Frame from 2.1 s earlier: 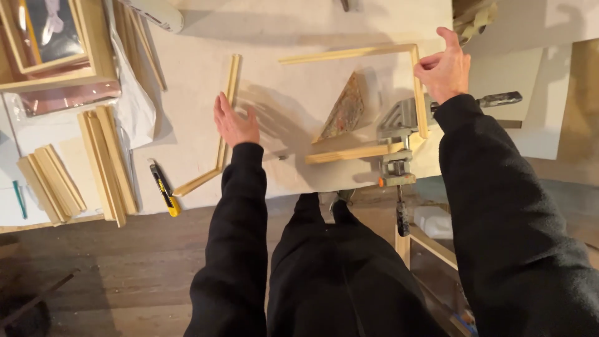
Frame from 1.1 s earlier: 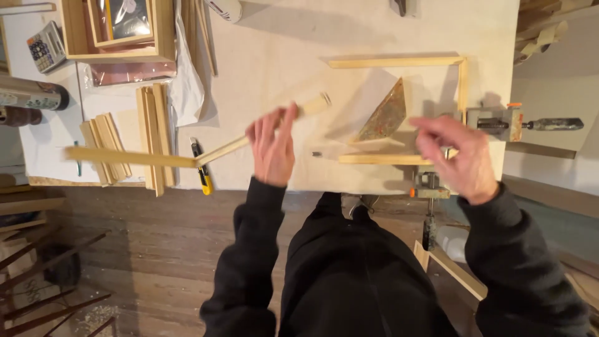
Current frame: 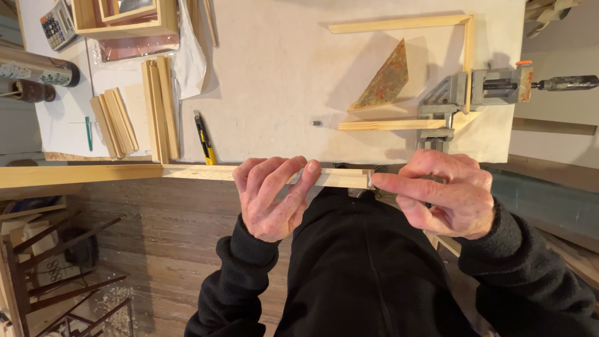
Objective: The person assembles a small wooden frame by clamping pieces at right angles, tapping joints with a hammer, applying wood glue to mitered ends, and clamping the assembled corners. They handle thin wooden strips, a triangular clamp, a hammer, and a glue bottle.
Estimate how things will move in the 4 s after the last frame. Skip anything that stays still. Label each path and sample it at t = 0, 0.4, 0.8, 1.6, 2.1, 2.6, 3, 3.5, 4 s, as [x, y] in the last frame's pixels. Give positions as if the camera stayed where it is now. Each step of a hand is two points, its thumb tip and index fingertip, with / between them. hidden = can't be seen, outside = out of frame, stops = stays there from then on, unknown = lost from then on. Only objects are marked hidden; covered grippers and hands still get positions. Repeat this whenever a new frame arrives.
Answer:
L-shaped wooden frame half: [187, 172] [186, 172] [185, 173] [186, 174] [187, 174] [187, 173] [187, 175] [185, 175] [243, 161]
left hand: [299, 180]/[314, 161] [304, 181]/[316, 165] [305, 184]/[317, 169] [303, 195]/[319, 170] [302, 193]/[318, 170] [302, 194]/[317, 170] [306, 193]/[316, 170] [303, 195]/[317, 169] [292, 219]/[297, 206]
right hand: [404, 185]/[384, 177] [401, 202]/[383, 196] [407, 188]/[389, 181] [404, 187]/[383, 180] [408, 186]/[388, 179] [417, 185]/[397, 181] [413, 197]/[391, 191] [430, 240]/[417, 222] [401, 136]/[401, 86]

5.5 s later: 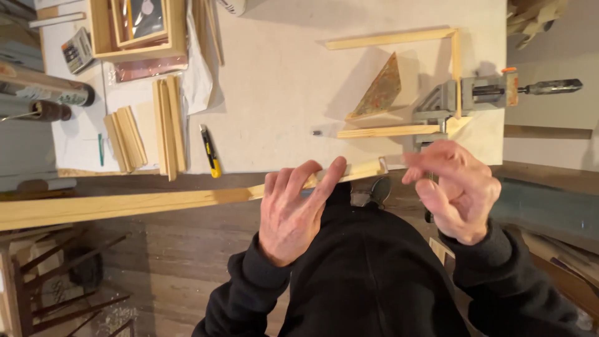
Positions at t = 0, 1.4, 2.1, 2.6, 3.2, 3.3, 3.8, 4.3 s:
L-shaped wooden frame half: [239, 195] [231, 201] stops
left hand: [317, 192]/[338, 158] [316, 205]/[340, 173] [316, 203]/[339, 171] [317, 204]/[340, 171] [319, 205]/[341, 173] [319, 205]/[341, 173] [316, 202]/[338, 171] [315, 202]/[338, 168]
right hand: [414, 179]/[414, 147] [417, 182]/[400, 173] [414, 192]/[395, 183] [412, 191]/[393, 182] [419, 190]/[401, 177] [418, 188]/[400, 174] [431, 203]/[407, 186] [421, 208]/[397, 185]

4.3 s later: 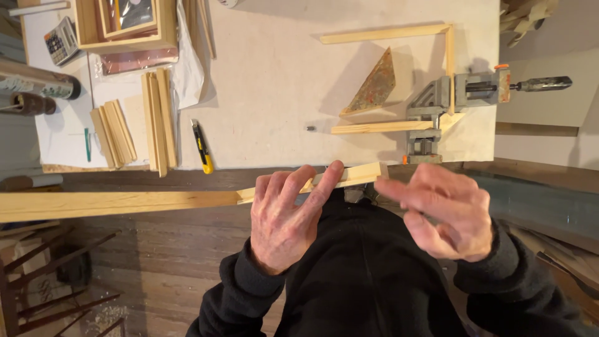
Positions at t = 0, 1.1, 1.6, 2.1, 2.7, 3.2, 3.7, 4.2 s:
L-shaped wooden frame half: [227, 198] [232, 194] [233, 193] [242, 194] [276, 180] [324, 147] [324, 123] [320, 129]
left hand: [313, 198]/[338, 163] [319, 197]/[347, 161] [315, 198]/[338, 165] [323, 196]/[344, 169] [335, 199]/[351, 175] [264, 64]/[261, 25] [307, 49]/[316, 43] [311, 70]/[309, 63]
right hand: [422, 202]/[397, 180] [426, 201]/[406, 166] [514, 190]/[488, 147] [460, 170]/[442, 158] [478, 202]/[473, 202] [512, 203]/[505, 211] [548, 230]/[504, 246] [539, 207]/[484, 201]

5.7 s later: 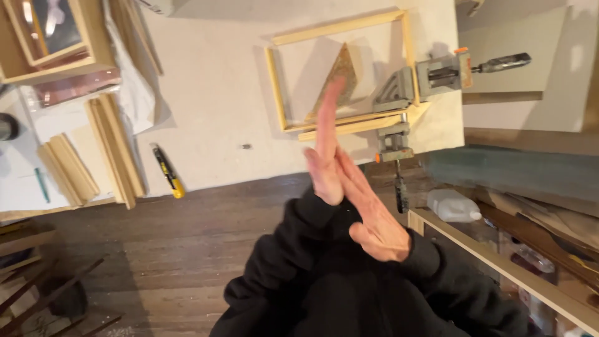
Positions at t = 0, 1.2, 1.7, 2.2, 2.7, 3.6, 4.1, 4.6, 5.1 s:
L-shaped wooden frame half: [292, 128] [292, 128] [292, 128] [292, 128] [292, 128] [305, 125] [312, 123] [313, 119] [313, 112]
L-shaped wooden frame half: [390, 16] [390, 16] outside outside outside outside stops
mottled triangular block: [343, 73] [350, 83] [415, 61] [426, 63] [425, 70] [422, 83] [415, 88] [402, 83] [402, 83]
left hand: [302, 151]/[331, 88] [342, 85]/[337, 73] [400, 67]/[401, 49] [413, 66]/[413, 48] [416, 68]/[414, 52] [358, 126]/[372, 103] [364, 128]/[373, 105] [361, 131]/[373, 120] [370, 130]/[390, 115]
right hand: [350, 234]/[329, 163] [490, 138]/[468, 150] [430, 40]/[441, 27] [432, 37]/[433, 20] [438, 32]/[438, 14] [440, 95]/[412, 69] [437, 96]/[413, 72] [478, 97]/[476, 84] [400, 193]/[413, 174]

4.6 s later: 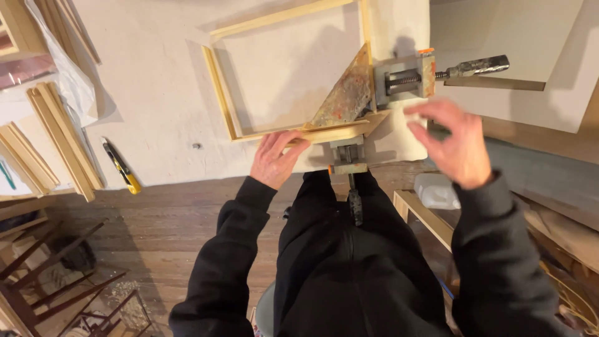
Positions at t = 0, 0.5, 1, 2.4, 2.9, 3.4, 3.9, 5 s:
L-shaped wooden frame half: [337, 3] [337, 3] [337, 3] [337, 3] [337, 3] [337, 3] [337, 3] [352, 7]
mottled triangular block: [347, 96] [347, 96] [338, 90] [342, 92] [343, 90] [342, 89] [342, 84] [348, 82]
gray corner clamp with screw handles: [386, 86] [386, 86] [373, 84] [377, 87] [379, 85] [379, 84] [373, 96] [373, 96]
left hand: [295, 151]/[305, 141] [307, 148]/[325, 134] [326, 140]/[342, 128] [325, 141]/[341, 131] [323, 146]/[342, 130] [324, 142]/[343, 129] [349, 147]/[357, 114] [355, 142]/[363, 117]
right hand: [408, 126]/[407, 110] [342, 212]/[358, 191] [342, 206]/[356, 199] [348, 203]/[347, 197] [342, 205]/[347, 196] [353, 200]/[338, 196] [373, 37]/[375, 27] [381, 17]/outside

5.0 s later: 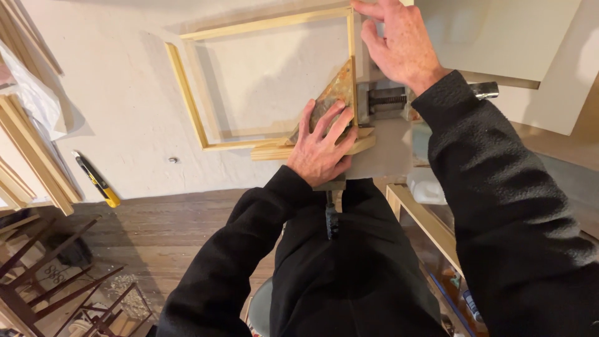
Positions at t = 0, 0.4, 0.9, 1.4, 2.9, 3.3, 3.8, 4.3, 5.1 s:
mottled triangular block: [336, 94] [335, 95] [330, 88] [328, 90] [331, 90] [332, 94] [346, 90] [351, 110] [351, 110]
gray corner clamp with screw handles: [367, 103] [367, 103] [363, 97] [360, 99] [364, 98] [363, 100] [380, 98] [386, 103] [386, 103]
small metal piece: [173, 160] [173, 160] [173, 160] [173, 160] [173, 160] [173, 160] [173, 160] [169, 181] [160, 219]
left hand: [345, 158]/[353, 133] [345, 158]/[353, 131] [343, 148]/[347, 129] [342, 150]/[345, 130] [344, 150]/[348, 129] [347, 151]/[349, 129] [352, 158]/[357, 128] [184, 186]/[171, 170] [156, 222]/[164, 214]
right hand: [370, 22]/outside [372, 25]/outside [469, 95]/[466, 80] [460, 81]/[455, 81] [472, 81]/[466, 78] [447, 95]/[456, 81] [450, 97]/[472, 95] unknown

